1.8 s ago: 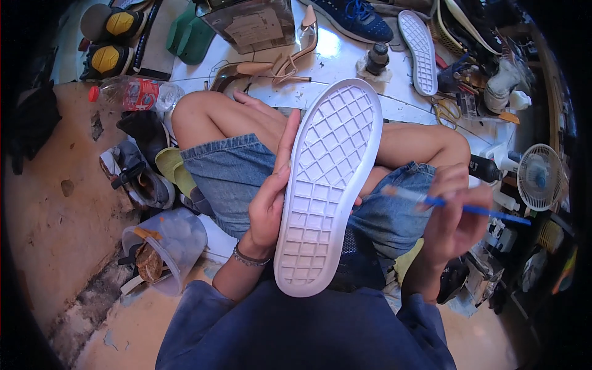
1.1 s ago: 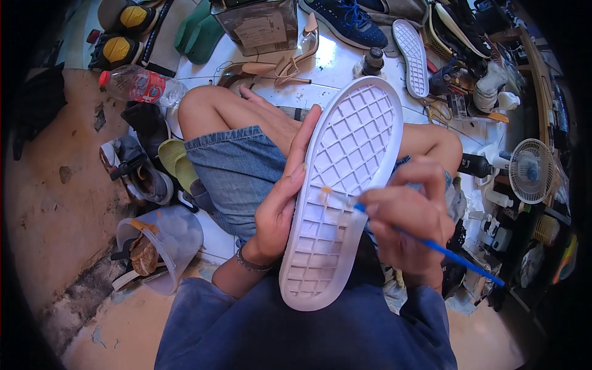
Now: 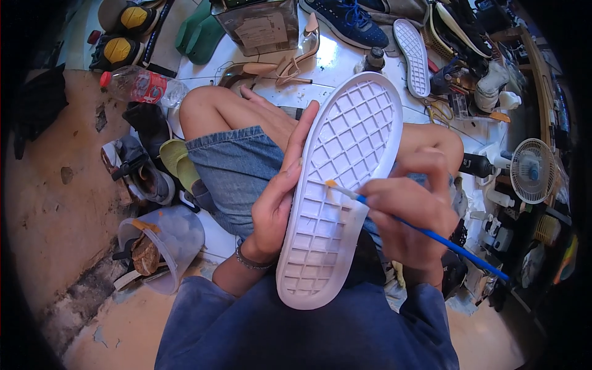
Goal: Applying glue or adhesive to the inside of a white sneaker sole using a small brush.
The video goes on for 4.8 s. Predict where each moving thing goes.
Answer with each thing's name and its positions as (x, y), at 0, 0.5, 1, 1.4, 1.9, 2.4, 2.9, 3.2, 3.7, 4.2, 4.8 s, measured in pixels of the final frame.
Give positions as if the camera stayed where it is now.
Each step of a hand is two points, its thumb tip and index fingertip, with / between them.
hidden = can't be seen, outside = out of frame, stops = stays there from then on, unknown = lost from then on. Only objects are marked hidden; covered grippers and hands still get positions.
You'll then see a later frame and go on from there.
white sneaker sole: (335, 190) (340, 190) (339, 186) (341, 176) (342, 173) (343, 170) (339, 171) (331, 173) (333, 169) (340, 168) (320, 169)
small blue paintbrush: (418, 230) (403, 235) (412, 214) (398, 191) (422, 189) (425, 171) (410, 196) (402, 230) (403, 180) (398, 185) (436, 166)
left hand: (296, 168)/(318, 107) (301, 166)/(318, 112) (305, 165)/(325, 114) (309, 155)/(327, 108) unknown
right hand: (353, 229)/(368, 214) (347, 226)/(356, 209) (358, 214)/(366, 199) (355, 194)/(364, 178) (359, 187)/(370, 172) (366, 168)/(379, 164) (353, 196)/(364, 186) (347, 207)/(362, 193) (339, 188)/(346, 179) (353, 180)/(361, 166) (386, 164)/(393, 155)

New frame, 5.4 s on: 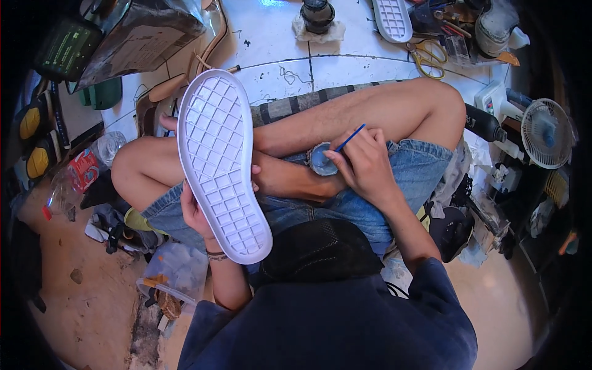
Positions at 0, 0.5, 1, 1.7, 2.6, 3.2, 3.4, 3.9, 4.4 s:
white sneaker sole: (221, 166) (240, 176) (256, 197) (263, 283) (271, 249) (269, 265) (267, 262) (242, 266) hidden
small blue paintbrush: (342, 145) (362, 138) (398, 280) (370, 340) (352, 340) (349, 341) (363, 332) (348, 341) (311, 302)
left hand: (180, 184)/(216, 144) (197, 190)/(236, 154) (200, 214)/(246, 171) (222, 285)/(203, 256) (212, 260)/(210, 191) (218, 280)/(216, 193) (217, 280)/(215, 193) (209, 294)/(177, 209) unknown
right hand: (330, 153)/(339, 148) (344, 144)/(351, 143) (419, 283)/(396, 264) (311, 313)/(315, 326) (298, 317)/(299, 333) (288, 323)/(290, 334) (290, 316)/(290, 325) (286, 322)/(289, 327) (278, 298)/(273, 305)

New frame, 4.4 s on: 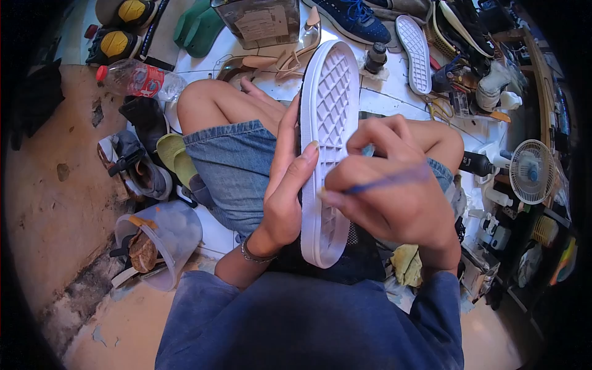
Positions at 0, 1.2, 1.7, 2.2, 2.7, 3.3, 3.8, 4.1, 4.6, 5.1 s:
white sneaker sole: hidden hidden (329, 154) (332, 155) (294, 134) (265, 107) (281, 110) (317, 134) (347, 162) (344, 158)
small blue paintbrush: (375, 184) (413, 200) (412, 167) (406, 227) (451, 152) (378, 149) (391, 144) (441, 168) (416, 223) (409, 271)
right hand: (335, 197)/(342, 181) (341, 210)/(358, 192) (344, 173)/(359, 162) (343, 216)/(353, 191) (400, 157)/(404, 146) (364, 154)/(371, 151) (380, 146)/(383, 148) (436, 158)/(431, 152) (364, 229)/(384, 205) (352, 275)/(369, 240)

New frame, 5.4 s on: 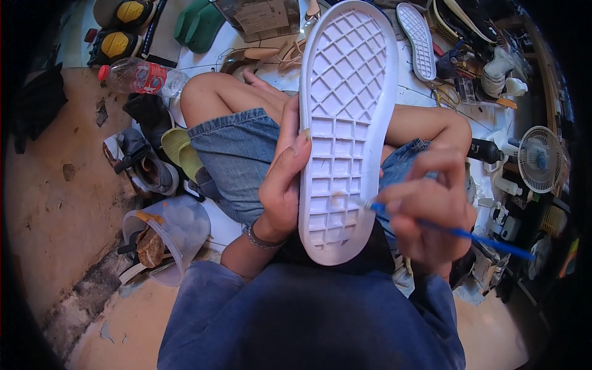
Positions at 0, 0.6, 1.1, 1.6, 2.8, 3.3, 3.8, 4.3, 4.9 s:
white sneaker sole: (343, 132) (340, 128) (329, 126) (330, 123) (328, 124) (329, 119) stops
small blue paintbrush: (435, 227) (409, 230) (429, 198) (423, 198) (422, 214) (416, 198) (416, 206) (413, 214) (404, 197)
left hand: (293, 141)/(312, 95) (286, 137)/(302, 92) (289, 138)/(300, 86) (296, 142)/(293, 88) (283, 135)/(305, 99) (270, 134)/(314, 107) (283, 119)/(332, 112) (281, 119)/(300, 137) (272, 121)/(314, 98)
right hand: (360, 229)/(379, 210) (344, 223)/(360, 205) (358, 203)/(372, 190) (353, 193)/(367, 178) (360, 208)/(365, 194) (360, 194)/(366, 179) (369, 190)/(377, 182) (349, 206)/(360, 189) (341, 199)/(349, 180)

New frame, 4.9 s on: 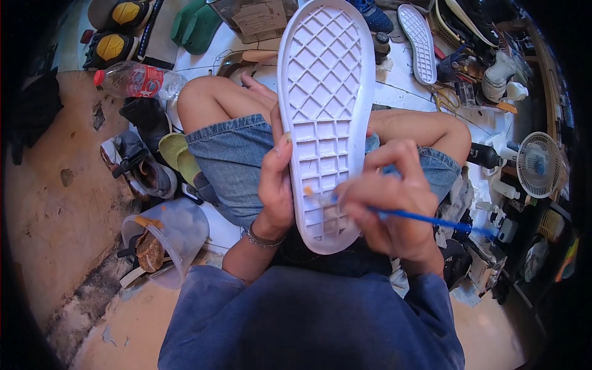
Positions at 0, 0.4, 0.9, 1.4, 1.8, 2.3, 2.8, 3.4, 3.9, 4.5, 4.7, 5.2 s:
white sneaker sole: (326, 127) (327, 112) (293, 96) (291, 98) (300, 108) (343, 131) (345, 142) (341, 136) (326, 129) (328, 131) (326, 130) (328, 136)
small blue paintbrush: (401, 214) (396, 173) (392, 141) (381, 143) (393, 140) (418, 209) (407, 248) (385, 228) (415, 211) (417, 199) (419, 204) (409, 248)
left hand: (269, 133)/(312, 108) (286, 124)/(324, 102) (257, 108)/(295, 105) (258, 110)/(289, 109) (261, 114)/(292, 111) (298, 135)/(322, 105) (307, 151)/(327, 105) (295, 139)/(315, 99) (288, 143)/(301, 94) (274, 135)/(306, 93) (270, 133)/(306, 92) (273, 133)/(306, 106)
right hand: (338, 213)/(346, 197) (347, 177)/(354, 163) (375, 144)/(383, 142) (367, 149)/(375, 146) (383, 140)/(387, 143) (364, 213)/(382, 190) (356, 236)/(369, 216) (348, 226)/(360, 213) (373, 196)/(379, 193) (381, 195)/(379, 192) (370, 204)/(375, 197) (342, 241)/(358, 223)

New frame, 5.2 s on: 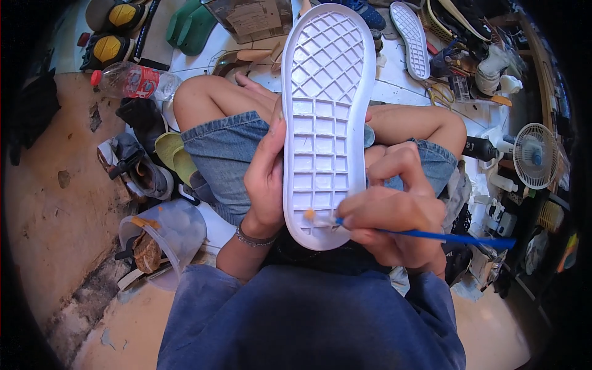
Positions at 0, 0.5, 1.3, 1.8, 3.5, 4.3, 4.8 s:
white sneaker sole: (324, 125) (322, 128) (327, 127) (326, 121) (339, 117) (336, 127) (347, 126)
small blue paintbrush: (410, 233) (405, 241) (393, 232) (423, 153) (413, 226) (413, 257) (421, 232)
left hand: (269, 123)/(301, 97) (253, 131)/(289, 110) (288, 146)/(295, 109) (286, 128)/(311, 114) (285, 122)/(335, 96) (313, 134)/(330, 98) (300, 130)/(333, 104)
right hand: (341, 228)/(356, 209) (331, 231)/(344, 208) (334, 217)/(345, 202) (380, 151)/(384, 147) (373, 231)/(377, 213) (362, 253)/(366, 233) (380, 237)/(384, 217)

